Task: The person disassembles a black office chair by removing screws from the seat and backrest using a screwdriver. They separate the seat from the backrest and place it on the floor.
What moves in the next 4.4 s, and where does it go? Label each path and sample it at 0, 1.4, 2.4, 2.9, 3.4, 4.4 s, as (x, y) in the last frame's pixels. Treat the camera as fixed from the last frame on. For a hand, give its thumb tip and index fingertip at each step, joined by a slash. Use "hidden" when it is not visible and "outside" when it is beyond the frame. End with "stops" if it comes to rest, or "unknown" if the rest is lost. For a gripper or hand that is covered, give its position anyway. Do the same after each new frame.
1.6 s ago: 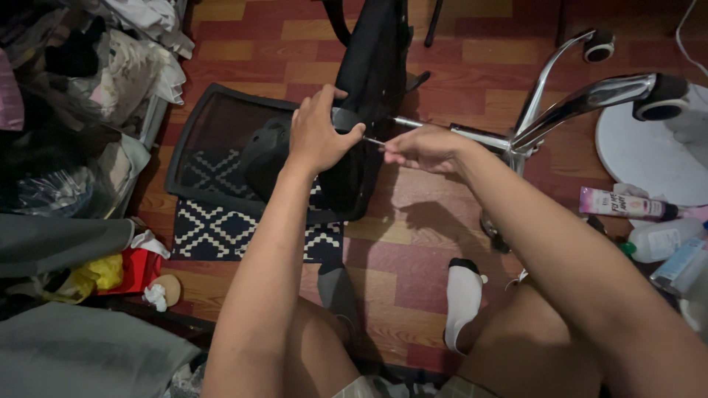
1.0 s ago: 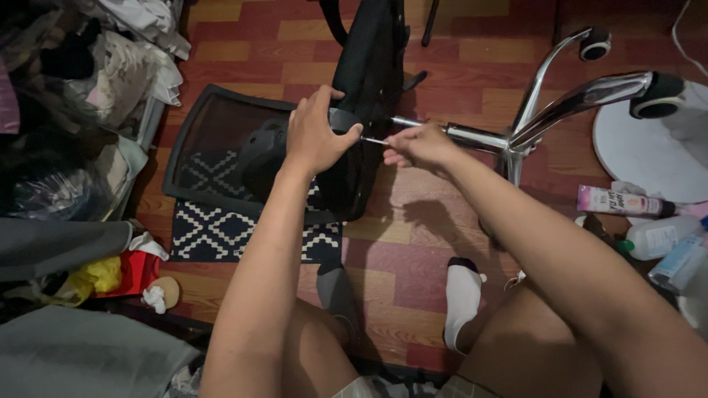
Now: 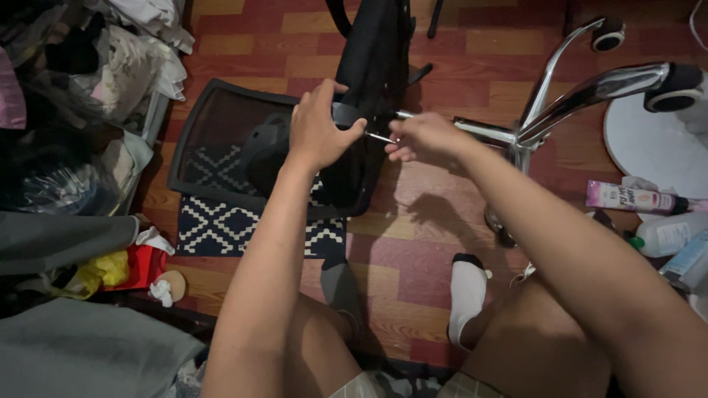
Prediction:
right hand: (393, 130)/(394, 140) (406, 136)/(403, 141) (403, 139)/(401, 140) (397, 146)/(393, 146) (400, 138)/(397, 140) (394, 149)/(391, 144)

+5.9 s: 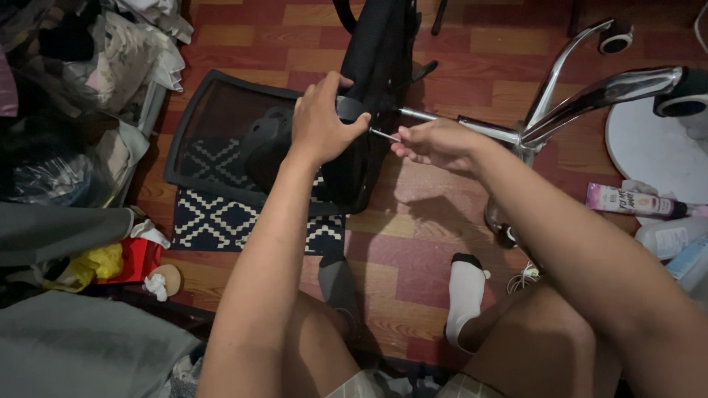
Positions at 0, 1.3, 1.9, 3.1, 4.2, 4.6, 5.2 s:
right hand: (401, 131)/(394, 141) (396, 138)/(394, 136) (393, 149)/(390, 141) (399, 145)/(395, 136) (400, 135)/(392, 148) (397, 142)/(396, 135) (399, 137)/(391, 134)

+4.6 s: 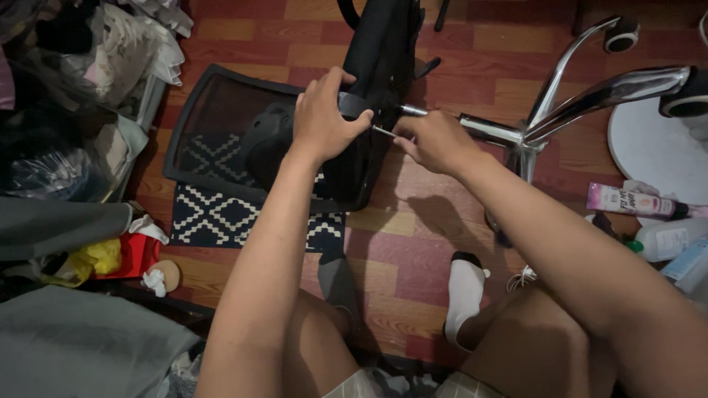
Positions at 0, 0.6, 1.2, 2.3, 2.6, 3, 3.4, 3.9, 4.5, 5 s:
right hand: (397, 141)/(396, 134) (400, 135)/(391, 133) (394, 132)/(388, 139) (389, 132)/(389, 134) stops

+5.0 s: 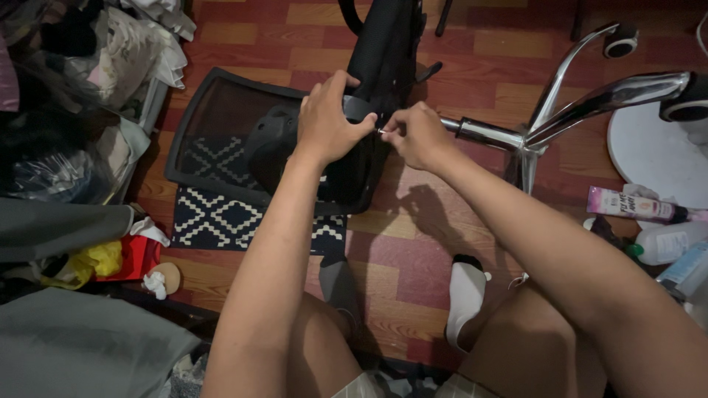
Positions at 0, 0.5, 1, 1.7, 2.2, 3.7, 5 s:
right hand: (387, 136)/(390, 133) (385, 130)/(388, 135) (381, 131)/(384, 129) (380, 132)/(385, 131) (382, 132)/(385, 127) (384, 126)/(383, 137) (382, 121)/(379, 134)

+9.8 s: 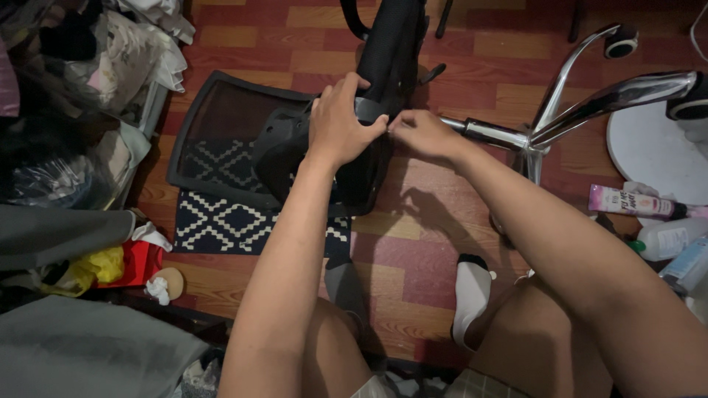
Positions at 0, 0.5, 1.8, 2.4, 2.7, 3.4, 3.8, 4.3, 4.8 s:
right hand: (394, 134)/(396, 136) (389, 128)/(395, 135) (391, 142)/(399, 130) (387, 128)/(393, 138) (392, 136)/(398, 126) (394, 137)/(400, 129) (387, 122)/(387, 139) (391, 135)/(398, 130) (393, 137)/(401, 134)

